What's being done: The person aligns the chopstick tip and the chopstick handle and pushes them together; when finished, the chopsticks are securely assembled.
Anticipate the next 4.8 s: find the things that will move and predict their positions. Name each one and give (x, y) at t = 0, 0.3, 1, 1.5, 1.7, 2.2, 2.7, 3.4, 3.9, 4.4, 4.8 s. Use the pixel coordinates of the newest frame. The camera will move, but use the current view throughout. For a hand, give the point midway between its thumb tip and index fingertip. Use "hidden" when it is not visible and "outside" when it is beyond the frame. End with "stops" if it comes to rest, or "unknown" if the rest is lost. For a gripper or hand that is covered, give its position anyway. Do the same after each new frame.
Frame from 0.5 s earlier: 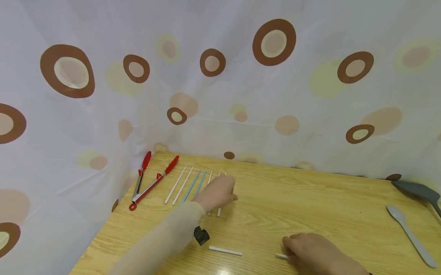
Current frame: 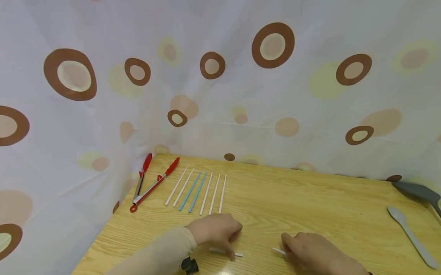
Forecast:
white chopstick handle: (225, 253) (231, 253) (246, 220) (251, 216) (252, 216) (251, 216) (253, 217) (254, 213) (255, 214) (248, 216) (246, 218)
white chopstick tip: (283, 252) (281, 252) (274, 224) (273, 220) (273, 218) (272, 219) (272, 219) (272, 216) (272, 214) (263, 199) (254, 196)
left hand: (238, 246) (237, 250) (254, 218) (260, 215) (260, 214) (259, 215) (260, 214) (259, 212) (261, 213) (258, 211) (256, 204)
right hand: (290, 251) (287, 249) (281, 224) (278, 220) (279, 220) (277, 219) (275, 219) (274, 215) (274, 214) (269, 195) (263, 185)

